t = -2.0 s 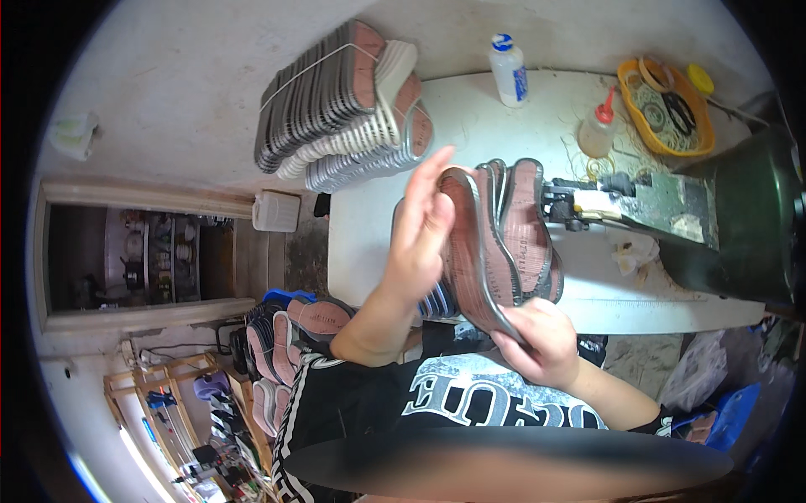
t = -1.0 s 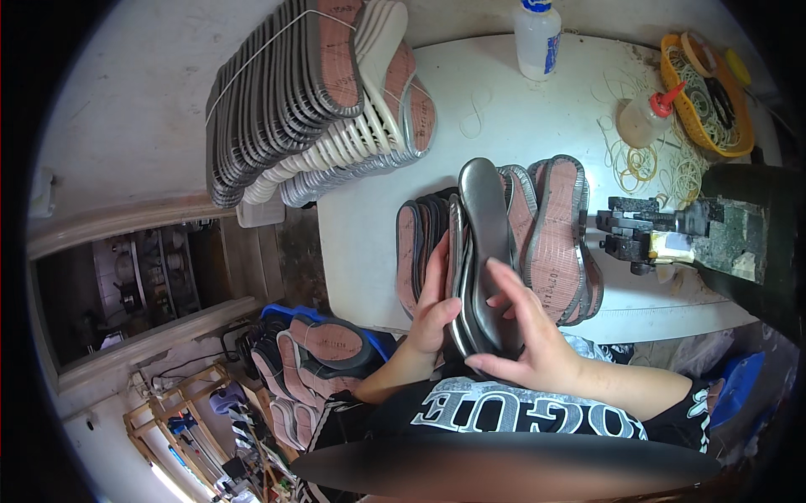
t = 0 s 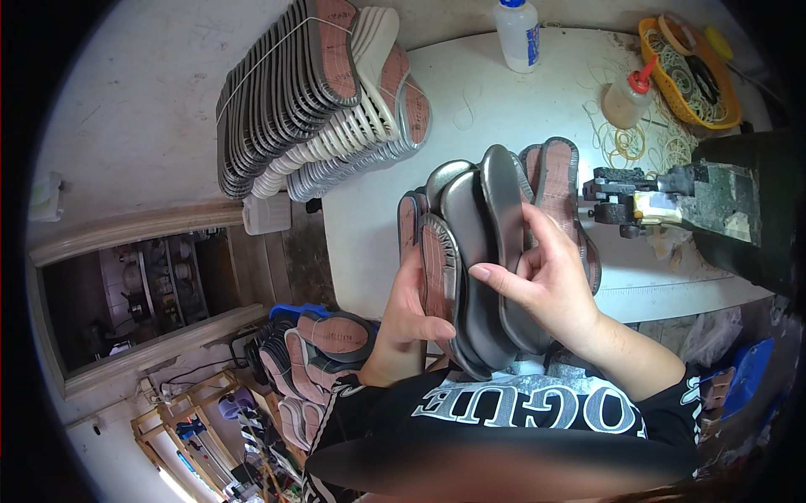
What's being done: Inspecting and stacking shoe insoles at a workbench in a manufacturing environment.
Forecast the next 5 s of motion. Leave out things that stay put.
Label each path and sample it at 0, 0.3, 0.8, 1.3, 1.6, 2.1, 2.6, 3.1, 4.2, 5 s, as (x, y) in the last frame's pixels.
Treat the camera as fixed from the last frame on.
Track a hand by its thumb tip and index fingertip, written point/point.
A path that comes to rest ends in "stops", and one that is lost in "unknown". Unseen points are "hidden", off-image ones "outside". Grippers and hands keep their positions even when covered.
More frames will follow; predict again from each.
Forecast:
bunch of metallic gray-edged insoles: (479, 264) (484, 266) (484, 261) (480, 255) (504, 248) (503, 257) (511, 251) (504, 248) (452, 262) (455, 273)
left hand: (456, 327)/(454, 226) (468, 330)/(456, 228) (490, 314)/(462, 221) (479, 279)/(466, 223) (477, 241)/(474, 203) (498, 254)/(468, 206) (485, 238)/(456, 204) (463, 244)/(443, 215) (414, 258)/(448, 219) (429, 289)/(439, 221)
right hand: (482, 275)/(507, 216) (488, 278)/(512, 215) (501, 266)/(514, 214) (491, 352)/(503, 260) (514, 306)/(528, 243) (520, 296)/(521, 256) (553, 316)/(556, 281) (513, 300)/(516, 280) (456, 363)/(504, 243) (486, 371)/(515, 238)

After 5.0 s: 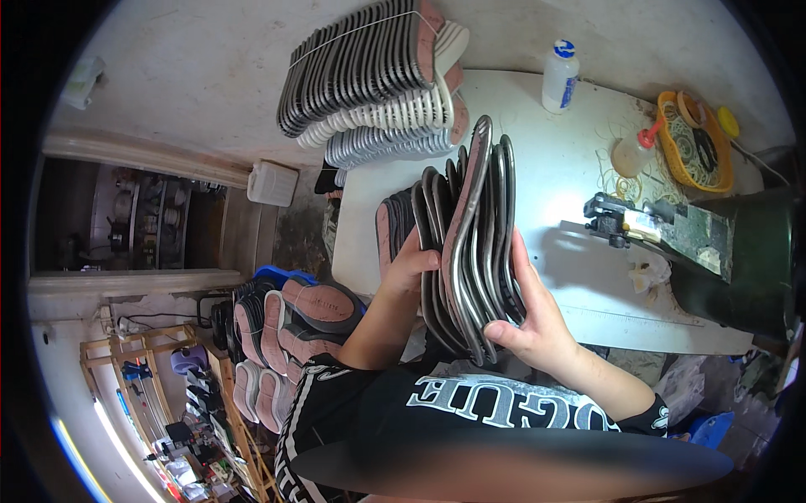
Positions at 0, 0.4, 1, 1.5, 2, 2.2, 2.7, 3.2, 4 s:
bunch of metallic gray-edged insoles: (469, 245) (458, 259) (445, 256) (501, 240) (501, 244) (498, 238) (517, 235) stops
metallic gray insole with pink underside: hidden hidden hidden hidden hidden hidden (537, 303) (624, 320) (606, 379)
metallic gray insole with pink underside: hidden hidden hidden hidden hidden hidden (528, 305) (628, 324) (602, 410)
left hand: (440, 257)/(458, 208) (441, 256)/(460, 214) (435, 233)/(453, 201) (476, 238)/(457, 205) (462, 217)/(449, 193) (464, 218)/(439, 186) (548, 330)/(586, 254) (598, 362)/(657, 280) (588, 413)/(649, 338)
right hand: (480, 336)/(523, 229) (465, 369)/(510, 252) (473, 350)/(494, 259) (564, 302)/(567, 286) (541, 307)/(549, 268) (516, 298)/(532, 251) (560, 316)/(590, 286) (616, 342)/(657, 302) (655, 379)/(659, 369)

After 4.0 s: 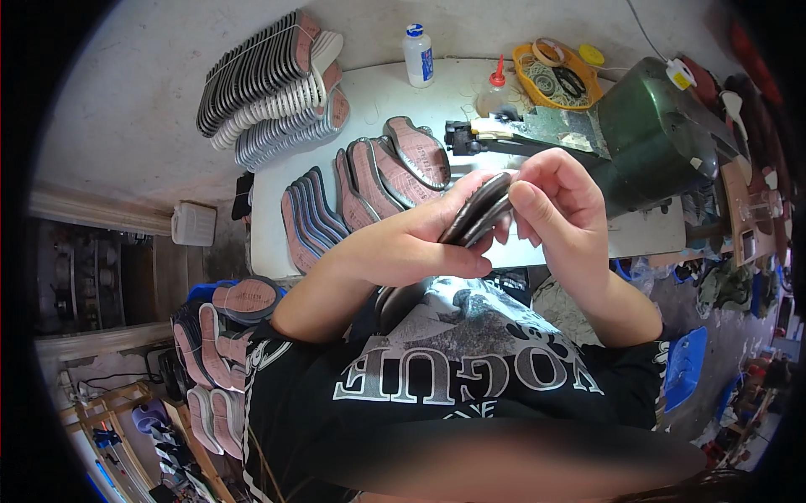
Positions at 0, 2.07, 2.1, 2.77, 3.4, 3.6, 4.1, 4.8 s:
metallic gray insole with pink underside: (481, 224) (417, 194) (420, 192) (434, 204) (448, 188) (467, 188) (461, 173) (450, 199)
metallic gray insole with pink underside: (466, 219) (350, 224) (357, 222) (385, 198) (383, 173) stops
left hand: (486, 270)/(517, 190) (352, 156)/(368, 156) (360, 157)/(374, 159) (404, 167)/(363, 129) (452, 177)/(442, 140) (475, 203)/(472, 164) (465, 186)/(457, 149) (468, 164)/(460, 157)
right hand: (519, 192)/(523, 189) (425, 252)/(433, 236) (428, 253)/(435, 237) (451, 242)/(449, 235) (469, 192)/(473, 164) (489, 185)/(484, 172) (484, 167)/(492, 165) (455, 207)/(459, 228)

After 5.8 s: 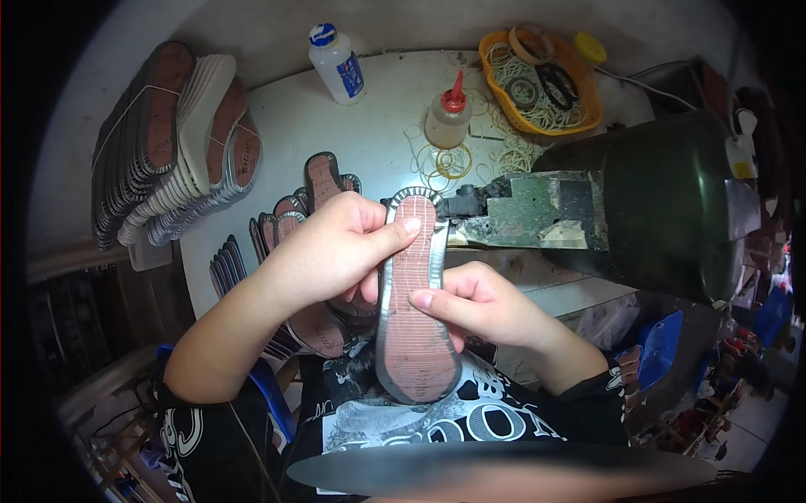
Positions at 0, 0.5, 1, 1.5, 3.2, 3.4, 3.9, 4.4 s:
metallic gray insole with pink underside: (413, 292) (391, 250) (314, 304) (331, 270) hidden hidden hidden hidden
metallic gray insole with pink underside: (302, 283) (302, 283) (302, 283) (314, 274) (385, 300) (389, 298) (411, 293) (420, 290)
left hand: (418, 222)/(397, 269) (388, 190)/(373, 228) (275, 260)/(321, 277) (309, 272)/(273, 250) (401, 318)/(402, 279) (402, 320)/(410, 281) (415, 329)/(414, 289) (421, 323)/(419, 284)
right hand: (415, 294)/(425, 331) (396, 332)/(395, 304) (360, 375)/(347, 315) (371, 314)/(353, 273) (423, 310)/(434, 306) (423, 293)/(432, 282) (451, 313)/(468, 305) (446, 310)/(449, 328)

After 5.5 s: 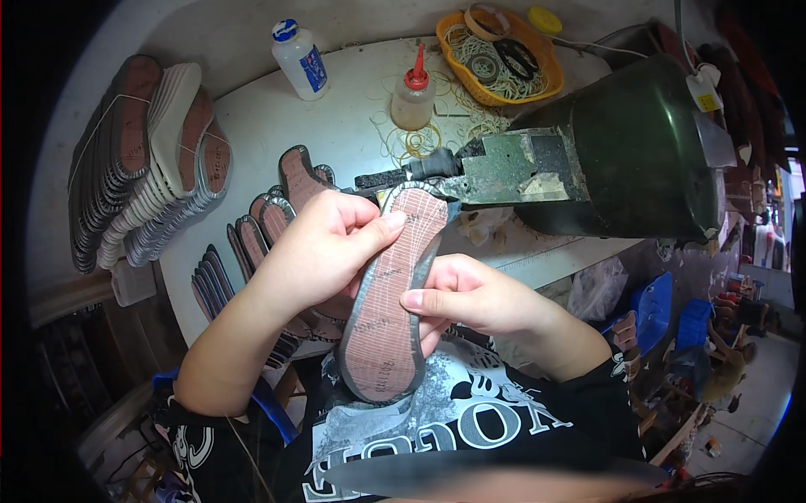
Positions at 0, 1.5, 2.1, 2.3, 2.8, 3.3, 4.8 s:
metallic gray insole with pink underside: (393, 292) (300, 296) (258, 320) (227, 367) (234, 356) (254, 350) hidden
blue-edged pink insole: (200, 299) (200, 299) (200, 299) (200, 299) (200, 299) (200, 299) (254, 328)
left hand: (402, 218)/(386, 258) (260, 251)/(304, 257) (191, 313)/(211, 267) (225, 398)/(167, 293) (220, 391)/(182, 259) (195, 396)/(216, 249) (270, 323)/(220, 268)
right hand: (406, 295)/(385, 314) (327, 372)/(336, 354) (305, 375)/(293, 353) (312, 396)/(254, 359) (325, 397)/(261, 348) (344, 396)/(279, 340) (354, 362)/(329, 318)

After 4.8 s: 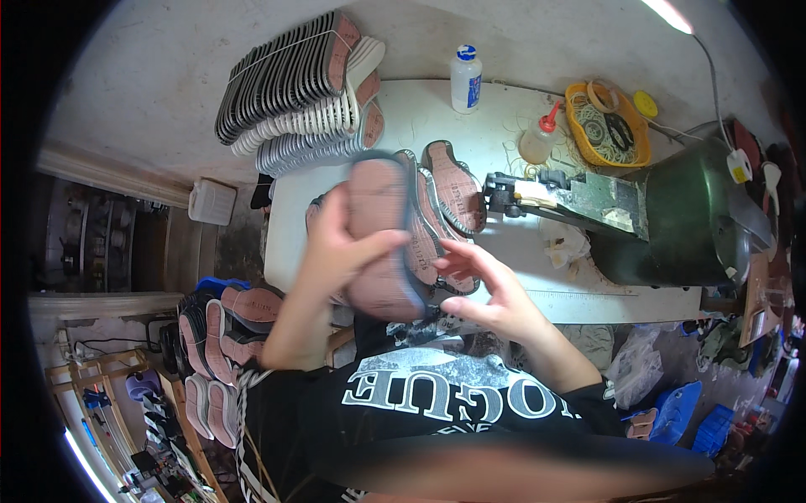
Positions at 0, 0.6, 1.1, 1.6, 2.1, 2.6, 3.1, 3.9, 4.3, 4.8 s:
blue-edged pink insole: (380, 236) (509, 209) (503, 185) (520, 200) (521, 187) (512, 180) (503, 168) (513, 228) (513, 207) (521, 182)
left hand: (400, 235)/(372, 186) (519, 203)/(513, 176) (514, 159)/(501, 141) (524, 162)/(503, 153) (528, 145)/(498, 140) (503, 194)/(524, 168) (504, 178)/(495, 156) (520, 196)/(483, 213) (517, 174)/(482, 184) (511, 142)/(469, 149)
right hand: (448, 294)/(443, 255) (513, 245)/(496, 260) (506, 265)/(490, 255) (527, 258)/(511, 254) (505, 260)/(484, 259) (508, 214)/(483, 218) (526, 197)/(495, 202) (515, 223)/(505, 220) (494, 271)/(481, 272) (509, 227)/(490, 232)

